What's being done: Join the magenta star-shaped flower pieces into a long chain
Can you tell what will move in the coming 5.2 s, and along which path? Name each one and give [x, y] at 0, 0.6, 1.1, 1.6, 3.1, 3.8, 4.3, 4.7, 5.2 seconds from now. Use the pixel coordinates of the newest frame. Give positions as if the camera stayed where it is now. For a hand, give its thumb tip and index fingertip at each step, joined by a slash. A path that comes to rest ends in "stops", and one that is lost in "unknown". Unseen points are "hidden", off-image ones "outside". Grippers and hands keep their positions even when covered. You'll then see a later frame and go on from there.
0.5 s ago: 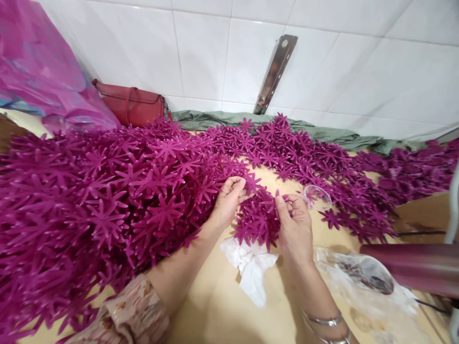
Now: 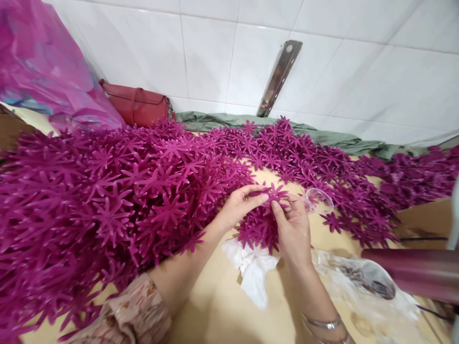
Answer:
magenta star-shaped flower piece: [275, 196] [274, 193] [271, 195] [270, 197] [268, 195] [267, 195] [266, 195] [268, 197] [288, 198]
left hand: [268, 196]/[267, 189] [264, 192]/[264, 191] [266, 199]/[261, 194] [267, 201]/[272, 193] [270, 201]/[262, 194] [272, 199]/[265, 204] [270, 200]/[266, 209] [277, 209]/[271, 211] [268, 197]/[263, 203]
right hand: [273, 201]/[278, 197] [272, 202]/[276, 199] [283, 202]/[284, 199] [271, 202]/[277, 197] [273, 204]/[273, 199] [273, 204]/[273, 200] [272, 204]/[271, 201] [277, 203]/[276, 205] [294, 200]/[298, 204]

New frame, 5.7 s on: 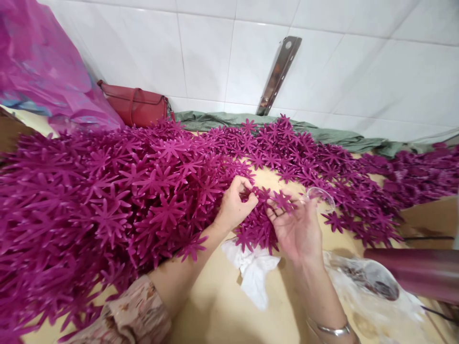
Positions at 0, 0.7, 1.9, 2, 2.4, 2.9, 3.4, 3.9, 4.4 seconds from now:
magenta star-shaped flower piece: [282, 201] [275, 201] [276, 206] [276, 206] [290, 192] [279, 212] [287, 204] [275, 201] [282, 214]
left hand: [254, 195]/[251, 191] [274, 205]/[271, 199] [245, 176]/[242, 181] [244, 175]/[242, 181] [247, 178]/[240, 178] [243, 176]/[248, 181] [259, 191]/[263, 189] [275, 209]/[273, 207] [259, 191]/[259, 191]
right hand: [312, 194]/[288, 194] [274, 202]/[279, 202] [278, 200]/[277, 197] [281, 199]/[278, 195] [301, 194]/[283, 195] [291, 197]/[285, 203] [282, 199]/[288, 201] [275, 202]/[282, 205] [281, 200]/[284, 206]

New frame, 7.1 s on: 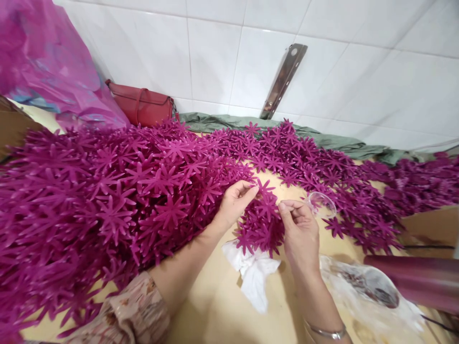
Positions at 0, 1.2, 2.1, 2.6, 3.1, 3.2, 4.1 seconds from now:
left hand: [261, 188]/[255, 192] [273, 205]/[269, 204] [274, 205]/[267, 203] [275, 206]/[271, 201] [263, 191]/[258, 196] [259, 187]/[255, 194] [251, 180]/[246, 190]
right hand: [280, 203]/[282, 204] [273, 206]/[277, 206] [268, 206]/[274, 201] [268, 207]/[269, 203] [273, 206]/[275, 207] stops

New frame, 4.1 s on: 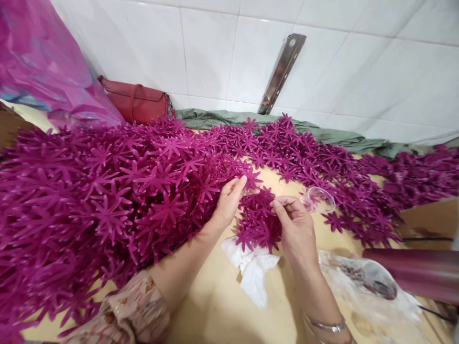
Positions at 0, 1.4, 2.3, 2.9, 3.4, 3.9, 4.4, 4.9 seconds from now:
small heap of magenta flower pieces: [257, 221] [259, 228] [255, 227] [251, 226] [252, 232] [249, 230] [242, 220] [243, 211]
magenta star-shaped flower piece: hidden hidden hidden hidden [301, 200] [272, 211] [287, 220] [294, 221]
left hand: [249, 176]/[245, 187] [273, 228]/[272, 225] [260, 209]/[262, 200] [263, 212]/[264, 204] [275, 218]/[279, 209] [268, 223]/[264, 217] [254, 207]/[254, 204] [284, 229]/[287, 231]
right hand: [272, 202]/[276, 202] [278, 201]/[276, 198] [271, 211]/[264, 197] [306, 234]/[293, 224] [311, 188]/[303, 180] [275, 211]/[270, 206] [287, 215]/[288, 216] [296, 212]/[295, 217]

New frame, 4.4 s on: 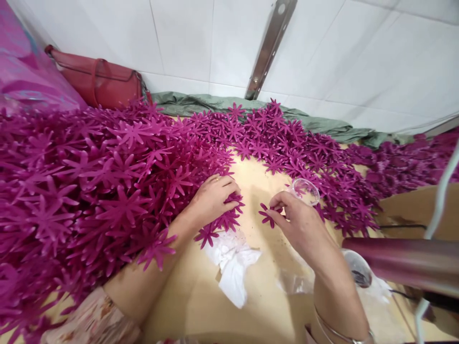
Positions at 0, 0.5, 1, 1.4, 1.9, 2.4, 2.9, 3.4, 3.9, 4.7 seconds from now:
small heap of magenta flower pieces: [224, 216] [224, 206] hidden hidden hidden hidden hidden hidden hidden hidden
magenta star-shaped flower piece: [270, 214] [277, 215] [249, 197] [242, 188] hidden hidden hidden hidden hidden hidden
left hand: [237, 201]/[237, 198] [266, 224]/[270, 226] [240, 189]/[241, 183] [238, 186]/[234, 184] [244, 189]/[240, 187] [241, 189]/[243, 194] [237, 185]/[246, 194] [244, 190]/[245, 189] [242, 186]/[234, 181] [244, 192]/[240, 182]
right hand: [271, 209]/[271, 210] [279, 206]/[279, 211] [258, 193]/[257, 193] [258, 191]/[256, 192] [244, 198]/[243, 188] [243, 196]/[243, 183] [250, 193]/[245, 189] [245, 195]/[244, 190] [246, 195]/[248, 186] [261, 187]/[260, 191]

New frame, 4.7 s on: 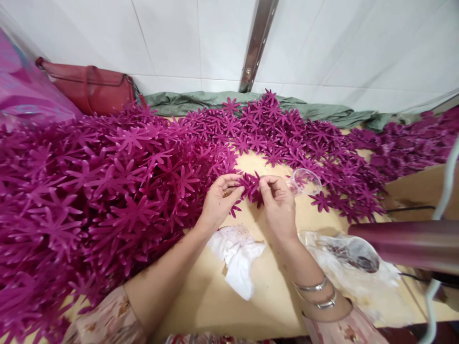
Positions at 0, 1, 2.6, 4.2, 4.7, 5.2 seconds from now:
stack of magenta flower pieces: [253, 188] [257, 189] [256, 189] [249, 183] stops
left hand: [244, 187]/[239, 177] [246, 186]/[244, 183] [231, 181]/[230, 179] [221, 177]/[219, 169] [241, 184]/[228, 171] [225, 177]/[216, 168]
right hand: [261, 181]/[260, 185] [253, 183]/[254, 190] [264, 179]/[263, 188] [252, 186]/[252, 169] [249, 188]/[252, 179] [252, 185]/[251, 171]

